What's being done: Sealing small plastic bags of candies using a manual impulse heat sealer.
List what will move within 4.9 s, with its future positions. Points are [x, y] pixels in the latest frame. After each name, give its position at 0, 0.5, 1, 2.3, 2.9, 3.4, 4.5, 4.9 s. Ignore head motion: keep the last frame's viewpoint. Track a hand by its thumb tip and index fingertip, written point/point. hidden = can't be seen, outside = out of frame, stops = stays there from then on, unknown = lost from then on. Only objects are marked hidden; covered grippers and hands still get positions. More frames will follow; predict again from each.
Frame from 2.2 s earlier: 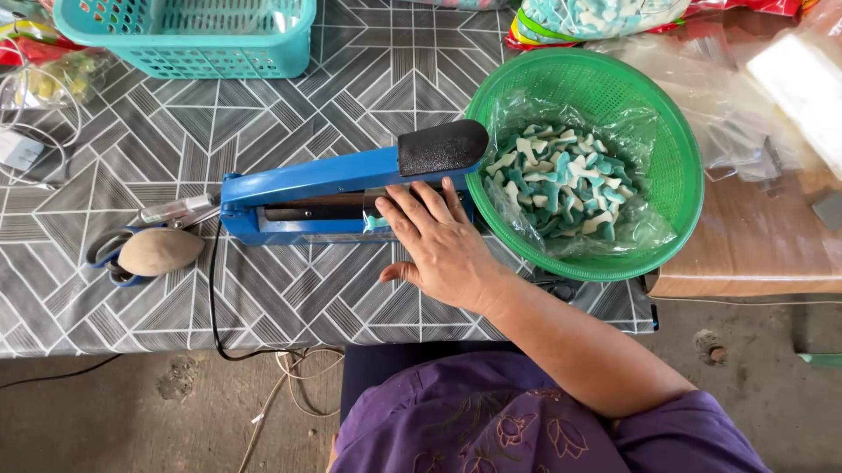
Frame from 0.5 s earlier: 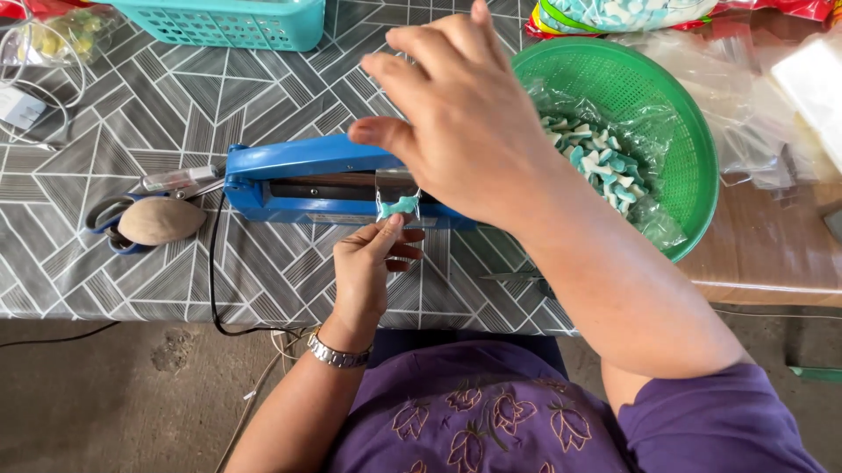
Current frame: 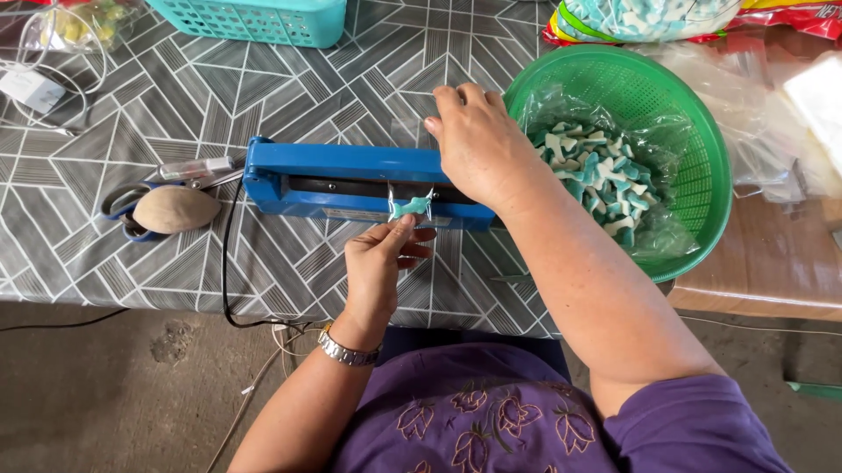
green colander of blue and white gummies: [612, 163] [612, 163] [612, 163] [613, 155] [666, 135] [672, 129] stops
right hand: [431, 122]/[438, 100] [433, 120]/[437, 105] [432, 131]/[440, 136] [588, 248]/[576, 244] [629, 244]/[635, 218] [433, 136]/[455, 125] [447, 137]/[447, 111] [446, 135]/[443, 103]

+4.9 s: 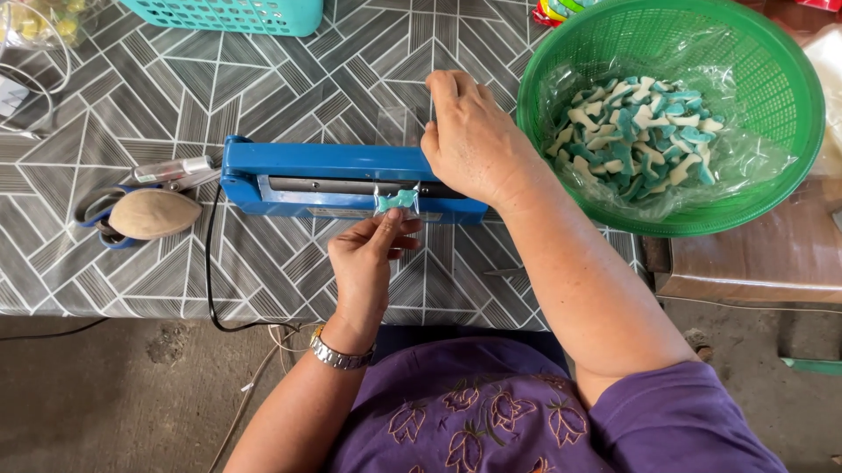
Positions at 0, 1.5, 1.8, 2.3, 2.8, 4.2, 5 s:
right hand: [434, 127]/[431, 92] [437, 134]/[434, 134] [437, 134]/[435, 135] [438, 135]/[434, 139] [438, 135]/[436, 142] [460, 140]/[456, 121] [408, 48]/[431, 41]

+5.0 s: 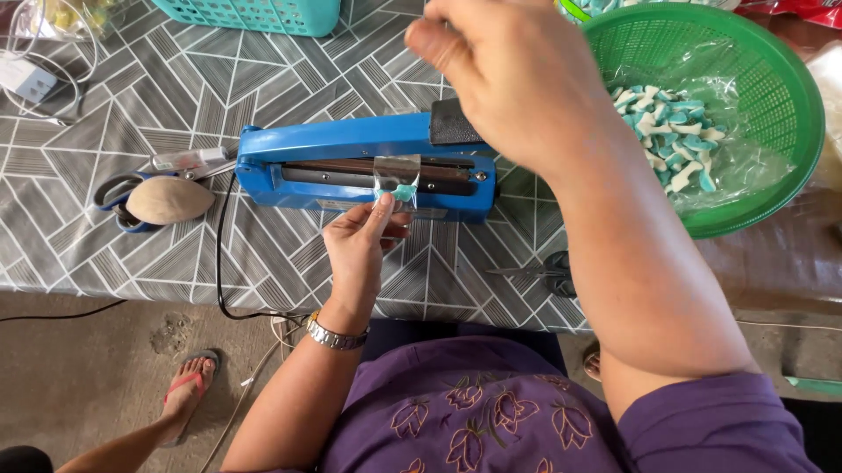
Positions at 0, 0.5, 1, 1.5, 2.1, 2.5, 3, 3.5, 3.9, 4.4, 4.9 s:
blue impulse heat sealer: [366, 168] [366, 173] [365, 177] [366, 173] [365, 172] [365, 168] [367, 171] [367, 167] [373, 153] [371, 159] [371, 159]
right hand: [416, 41]/[439, 37] [448, 109]/[447, 99] [463, 129]/[449, 140] [468, 131]/[453, 144] [471, 133]/[453, 146] [474, 133]/[455, 145] [473, 133]/[457, 145] [472, 120]/[467, 129] [489, 69]/[464, 83] [414, 159]/[427, 138] [382, 165]/[403, 128]

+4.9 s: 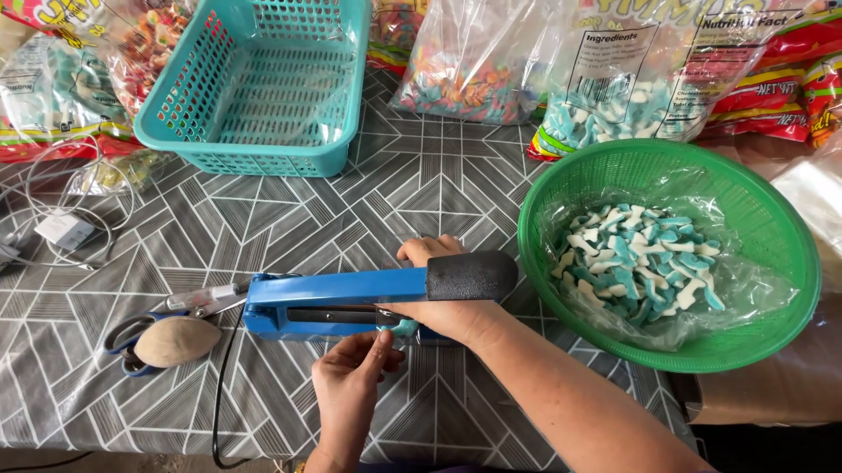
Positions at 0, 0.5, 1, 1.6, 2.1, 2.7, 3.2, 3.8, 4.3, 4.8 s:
blue impulse heat sealer: [371, 302] [371, 302] [371, 302] [371, 302] [372, 302] [373, 299] [408, 348] [410, 369] [410, 357] [411, 353]
small clear plastic bag with a blue gummy: [399, 323] [398, 322] [396, 323] [399, 324] [407, 323] [396, 343] [428, 370] stops
left hand: [388, 333]/[392, 341] [385, 333]/[390, 340] [387, 335]/[390, 339] [391, 330]/[391, 340] [405, 334]/[400, 338] [390, 361]/[391, 351] [426, 381]/[426, 385] [425, 381]/[434, 408] stops
right hand: [384, 304]/[404, 267] [447, 312]/[436, 292] [380, 379]/[383, 299] [408, 384]/[416, 303] [413, 382]/[415, 304] [455, 348]/[462, 274] [496, 382]/[504, 333] [449, 321]/[466, 255] [479, 296]/[470, 263] [483, 298]/[470, 288]

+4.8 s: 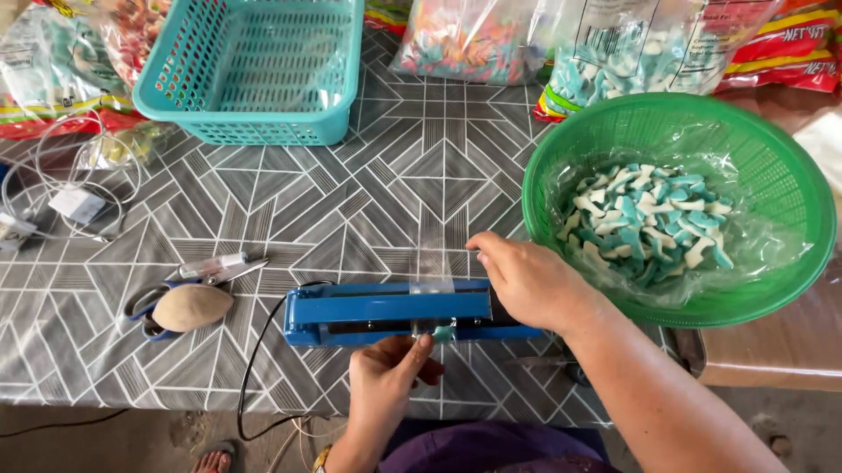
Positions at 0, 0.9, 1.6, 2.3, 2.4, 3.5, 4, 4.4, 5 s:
right hand: [483, 258]/[471, 249] [479, 255]/[472, 263] [486, 262]/[478, 267] [485, 264]/[483, 272] [486, 260]/[478, 266] [463, 305]/[466, 258] [412, 311]/[432, 253] [464, 311]/[477, 261] [459, 385]/[444, 305]

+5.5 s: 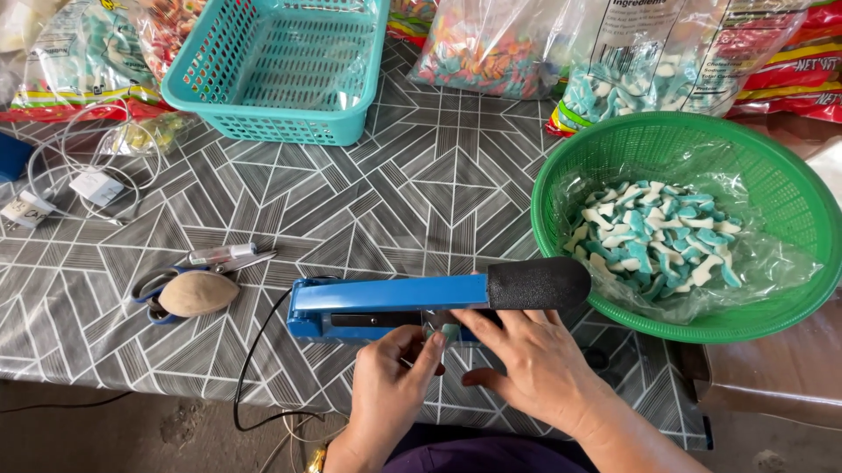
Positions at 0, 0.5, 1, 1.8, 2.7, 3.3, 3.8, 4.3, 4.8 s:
small clear plastic bag with a blue gummy: [441, 327] [447, 353] [452, 359] [455, 356] [447, 348] [447, 347] [445, 340] stops
left hand: [438, 336]/[435, 358] [437, 367]/[444, 365] [441, 351]/[441, 352] [448, 358]/[448, 341] [430, 332]/[438, 345] [430, 332]/[437, 344] [446, 355]/[448, 359] stops
right hand: [465, 379]/[458, 308] [472, 352]/[459, 353] [470, 358]/[460, 352] [471, 348]/[470, 348] [487, 252]/[483, 209] [489, 261]/[487, 212] [494, 260]/[483, 241] [496, 258]/[489, 247] [495, 259]/[486, 251]

